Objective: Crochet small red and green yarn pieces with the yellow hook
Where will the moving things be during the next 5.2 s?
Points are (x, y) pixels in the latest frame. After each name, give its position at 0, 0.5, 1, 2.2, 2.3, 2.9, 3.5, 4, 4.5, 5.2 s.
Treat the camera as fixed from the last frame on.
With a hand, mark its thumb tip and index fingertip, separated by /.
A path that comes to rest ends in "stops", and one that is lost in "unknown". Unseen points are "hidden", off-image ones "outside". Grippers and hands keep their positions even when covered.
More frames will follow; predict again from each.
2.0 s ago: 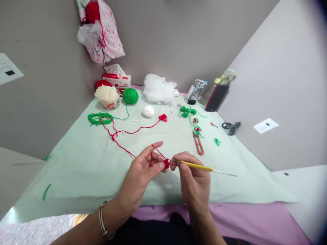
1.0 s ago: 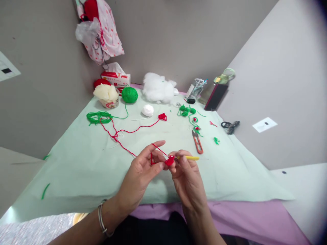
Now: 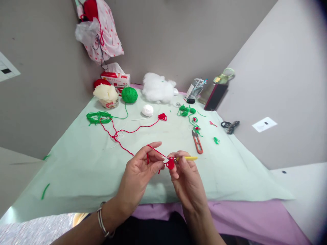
yellow crochet hook: (190, 158) (196, 168) (200, 176) (198, 181) (205, 173) (206, 169) (198, 174) (201, 166) (201, 187) (205, 167)
small red crochet piece with trailing yarn: (171, 163) (166, 167) (168, 168) (164, 163) (163, 162) (162, 159) (165, 163) (169, 166) (167, 165) (165, 164)
left hand: (165, 159)/(162, 144) (165, 164)/(163, 146) (168, 165)/(167, 148) (167, 157)/(165, 146) (166, 157)/(164, 145) (166, 157)/(166, 147) (168, 158)/(170, 150) stops
right hand: (181, 154)/(177, 155) (183, 164)/(177, 164) (179, 168)/(174, 168) (177, 168)/(169, 164) (182, 166)/(174, 164) (182, 163)/(175, 160) (180, 164)/(173, 160) (180, 161)/(174, 160) (178, 171)/(170, 166) (187, 162)/(179, 161)

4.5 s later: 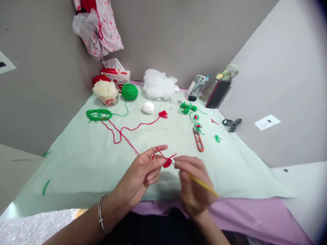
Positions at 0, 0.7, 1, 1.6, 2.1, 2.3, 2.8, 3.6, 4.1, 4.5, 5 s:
yellow crochet hook: (202, 184) (207, 164) (184, 185) (201, 160) (195, 182) (202, 161) (209, 165) (187, 186) (201, 160) (190, 184) (183, 195)
right hand: (178, 168)/(171, 163) (187, 159)/(180, 159) (173, 165)/(167, 159) (183, 157)/(177, 156) (173, 163)/(168, 159) (187, 160)/(177, 159) (187, 161)/(180, 159) (177, 164)/(170, 159) (184, 155)/(177, 155) (176, 163)/(170, 159) (172, 170)/(164, 163)

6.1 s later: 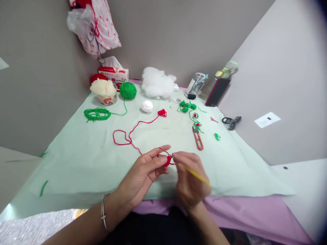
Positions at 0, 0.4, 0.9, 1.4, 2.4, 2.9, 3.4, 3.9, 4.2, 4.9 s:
yellow crochet hook: (197, 175) (203, 159) (195, 167) (203, 161) (200, 170) (198, 170) (202, 179) (203, 178) (201, 182) (198, 180)
left hand: (169, 155)/(169, 144) (170, 159)/(169, 144) (174, 163)/(169, 144) (168, 155)/(166, 142) (166, 158)/(165, 146) (167, 158)/(163, 144) (164, 156)/(160, 142) (165, 159)/(162, 144) (161, 160)/(163, 148) (163, 161)/(163, 150)
right hand: (179, 162)/(174, 157) (186, 153)/(181, 153) (180, 159)/(174, 158) (187, 156)/(180, 156) (181, 163)/(173, 163) (178, 163)/(171, 162) (182, 168)/(175, 164) (182, 168)/(175, 165) (178, 169)/(171, 166) (179, 168)/(172, 165)

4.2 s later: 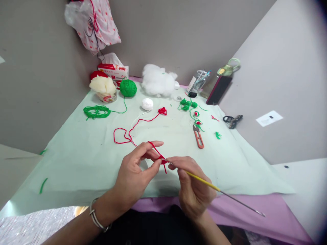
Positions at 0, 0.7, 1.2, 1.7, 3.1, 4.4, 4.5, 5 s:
yellow crochet hook: (201, 180) (199, 179) (204, 173) (198, 168) (193, 157) (168, 145) stops
small red crochet piece with trailing yarn: (163, 161) (164, 162) (160, 159) (166, 162) (169, 161) (156, 127) stops
left hand: (160, 158)/(163, 146) (163, 160)/(162, 148) (165, 154)/(164, 141) (172, 160)/(169, 139) (172, 156)/(168, 155) (164, 129)/(165, 126) (164, 130)/(165, 128) (164, 134)/(159, 133)
right hand: (177, 168)/(170, 164) (178, 167)/(172, 164) (182, 164)/(175, 161) (180, 162)/(173, 160) (178, 154)/(171, 152) (169, 127)/(174, 130) (169, 125)/(175, 129) (167, 124)/(168, 131)

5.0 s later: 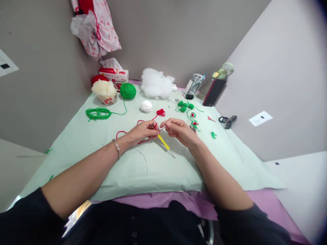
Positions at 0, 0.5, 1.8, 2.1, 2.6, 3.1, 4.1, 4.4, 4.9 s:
small red crochet piece with trailing yarn: (156, 128) (158, 129) (159, 133) (158, 133) (158, 133) (157, 131) (148, 127) (153, 131) (151, 129)
left hand: (162, 134)/(157, 132) (161, 136)/(160, 133) (163, 133)/(159, 130) (165, 132)/(158, 131) (164, 131)/(158, 134) (161, 132)/(154, 131) (155, 127)/(148, 125) (157, 130)/(153, 127) (153, 129)/(153, 124)
right hand: (164, 124)/(166, 130) (164, 122)/(170, 129) (161, 131)/(161, 131) (161, 130)/(162, 130) (160, 132)/(159, 133) (165, 131)/(163, 133) (182, 124)/(180, 124) (187, 134)/(190, 134) (195, 140)/(190, 136)

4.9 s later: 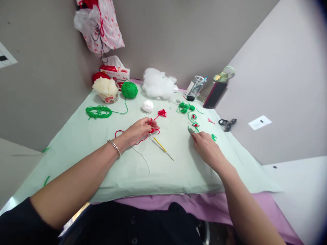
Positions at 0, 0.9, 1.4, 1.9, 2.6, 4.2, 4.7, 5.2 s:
yellow crochet hook: (160, 145) (160, 145) (160, 145) (160, 145) (160, 145) (160, 145) (160, 145) (170, 148)
orange thread snips: (193, 135) (169, 137) (166, 134) (171, 138) (169, 138) (194, 132) stops
left hand: (156, 130)/(155, 124) (159, 130)/(156, 125) (160, 131)/(158, 126) (158, 131)/(157, 125) (159, 130)/(157, 125) (157, 130)/(159, 124) (158, 130)/(159, 124) (161, 128)/(165, 122)
right hand: (196, 141)/(191, 138) (165, 136)/(167, 146) (164, 130)/(163, 139) (170, 134)/(168, 144) (166, 133)/(164, 143) unknown

